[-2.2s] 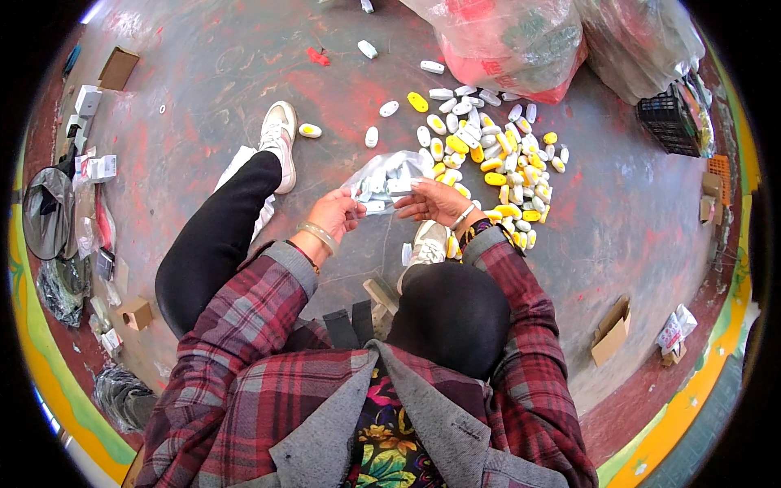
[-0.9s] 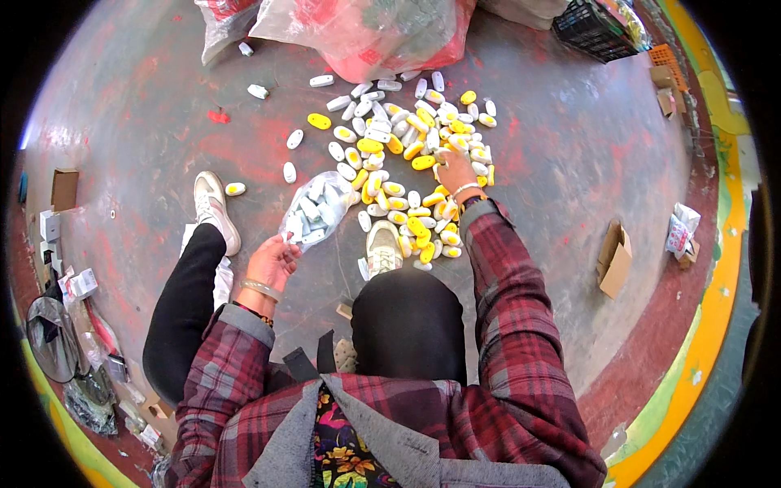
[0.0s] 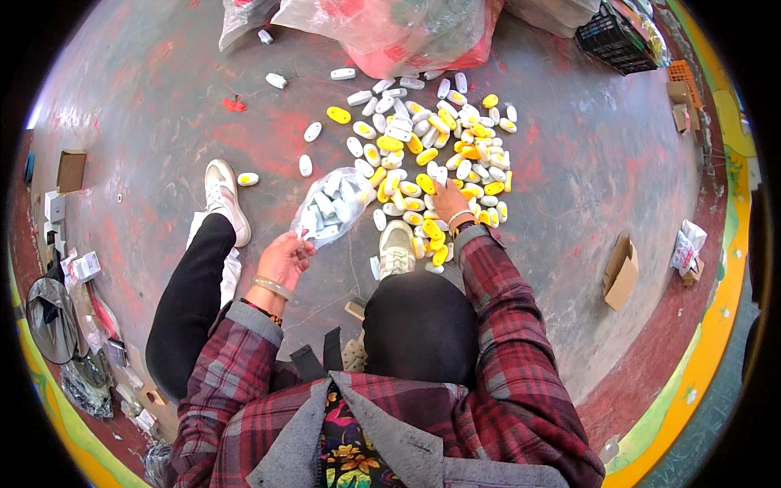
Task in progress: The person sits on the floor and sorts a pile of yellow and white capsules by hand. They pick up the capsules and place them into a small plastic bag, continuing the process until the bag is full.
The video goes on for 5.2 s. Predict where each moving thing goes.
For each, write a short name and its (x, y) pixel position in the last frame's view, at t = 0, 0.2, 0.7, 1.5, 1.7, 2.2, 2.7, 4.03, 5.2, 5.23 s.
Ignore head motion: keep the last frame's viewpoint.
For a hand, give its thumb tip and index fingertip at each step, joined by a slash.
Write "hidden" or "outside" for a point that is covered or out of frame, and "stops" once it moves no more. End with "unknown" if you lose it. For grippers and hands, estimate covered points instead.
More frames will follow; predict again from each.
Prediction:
white capsule: hidden hidden hidden (390, 184) (354, 197) hidden hidden hidden hidden hidden
right hand: (436, 193)/(438, 182) (438, 191)/(444, 182) (444, 178)/(453, 173) (389, 186)/(392, 171) (350, 206)/(349, 193) (432, 159)/(432, 146) (402, 152)/(394, 141) (378, 157)/(377, 148) (347, 210)/(336, 198) (353, 203)/(342, 191)

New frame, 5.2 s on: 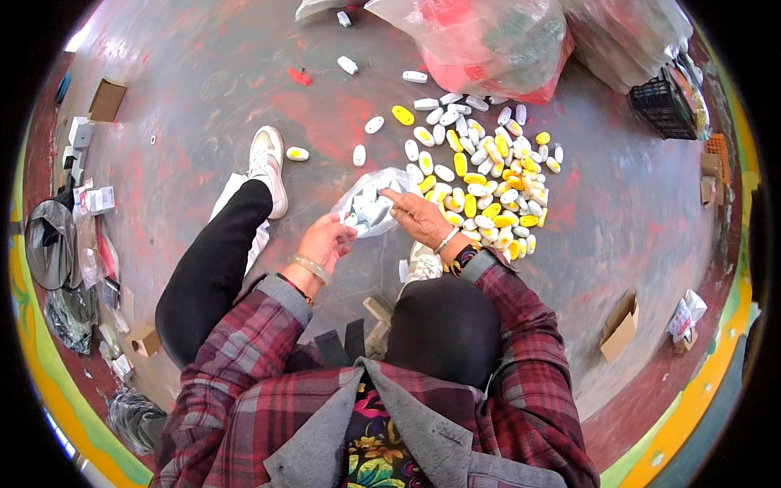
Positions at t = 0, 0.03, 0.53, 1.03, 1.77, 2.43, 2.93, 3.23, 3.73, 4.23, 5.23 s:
white capsule: (415, 76) (415, 76) (415, 76) (415, 76) (415, 76) (415, 76) (415, 76) (415, 76) (409, 78) (438, 149) hidden
right hand: (400, 209)/(391, 195) (406, 204)/(398, 189) (488, 176)/(487, 176) (500, 143)/(500, 140) (479, 115)/(486, 104) (447, 158)/(454, 153) (468, 123)/(459, 99) (452, 123)/(451, 112) (415, 98)/(405, 86) (451, 150)/(445, 148) (431, 166)/(433, 160)

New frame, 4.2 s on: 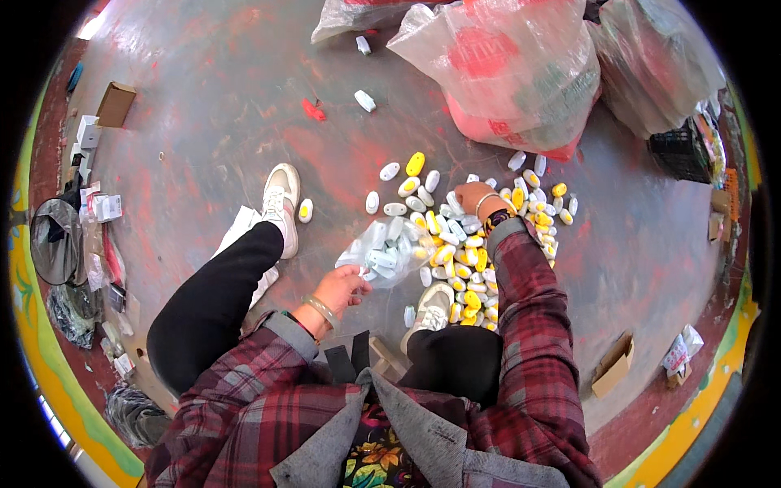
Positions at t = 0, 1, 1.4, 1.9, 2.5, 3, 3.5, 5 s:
left hand: (361, 281)/(367, 274) (362, 278)/(366, 269) (362, 280)/(366, 271) (355, 269)/(359, 258) (359, 274)/(363, 262) (353, 272)/(359, 264) (350, 271)/(357, 267) (356, 274)/(363, 272)
right hand: (466, 201)/(461, 197) (445, 220)/(447, 213) (453, 211)/(455, 198) (424, 233)/(425, 223) (408, 244)/(414, 248) (421, 244)/(426, 245) (426, 259)/(423, 260) (468, 188)/(472, 179)

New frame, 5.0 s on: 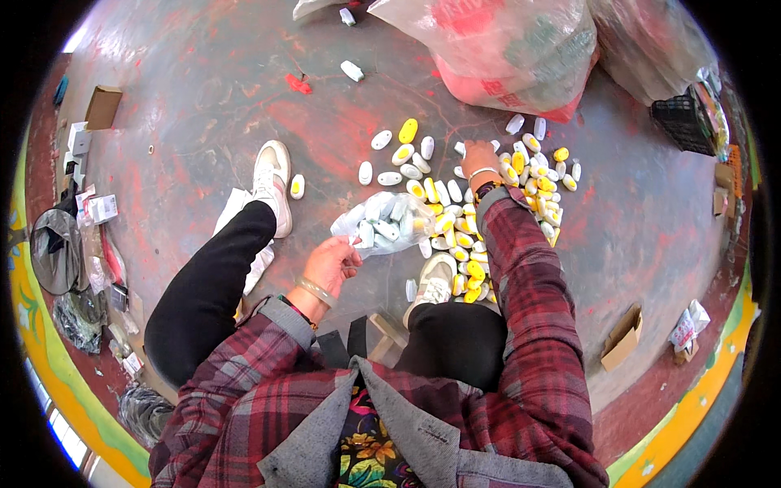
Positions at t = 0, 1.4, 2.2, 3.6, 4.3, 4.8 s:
right hand: (466, 154)/(470, 144) (448, 189)/(447, 184) (486, 147)/(490, 136) (479, 187)/(477, 178) (513, 184)/(533, 172) (446, 191)/(462, 166)

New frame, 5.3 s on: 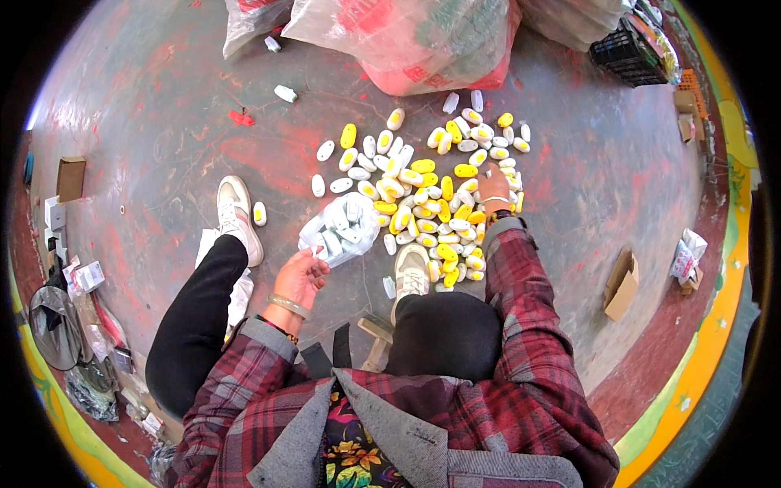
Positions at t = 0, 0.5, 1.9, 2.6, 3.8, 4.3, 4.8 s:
white capsule: (450, 102) (450, 102) (450, 102) (450, 102) (445, 106) (426, 167) (360, 216)
white capsule: (477, 100) (477, 100) (477, 100) (477, 100) hidden (444, 170) (357, 236)
right hand: (479, 175)/(487, 164) (478, 187)/(487, 181) (384, 197)/(379, 196) (344, 215)/(346, 224) (438, 120)/(449, 101) (452, 156)/(432, 147) (367, 220)/(360, 210)

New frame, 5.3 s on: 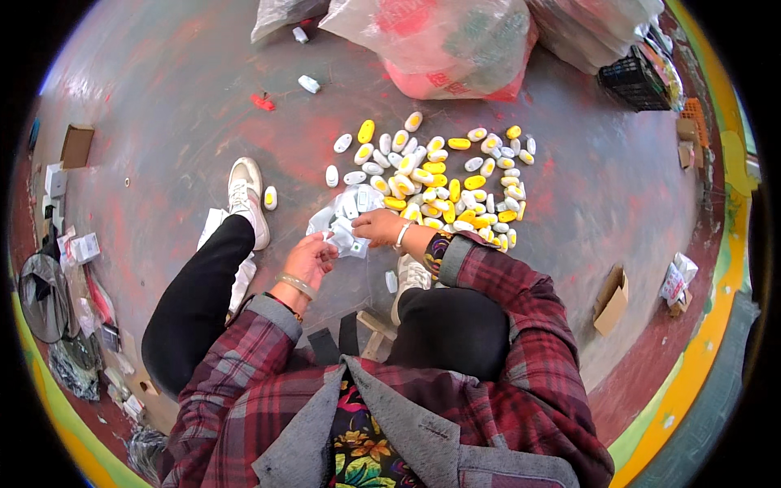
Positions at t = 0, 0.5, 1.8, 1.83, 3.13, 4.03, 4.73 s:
right hand: (356, 233)/(354, 227) (444, 239)/(447, 236) (460, 217)/(457, 210) (457, 217)/(455, 210) (436, 172)/(438, 169) (366, 219)/(359, 218) (397, 241)/(393, 245)

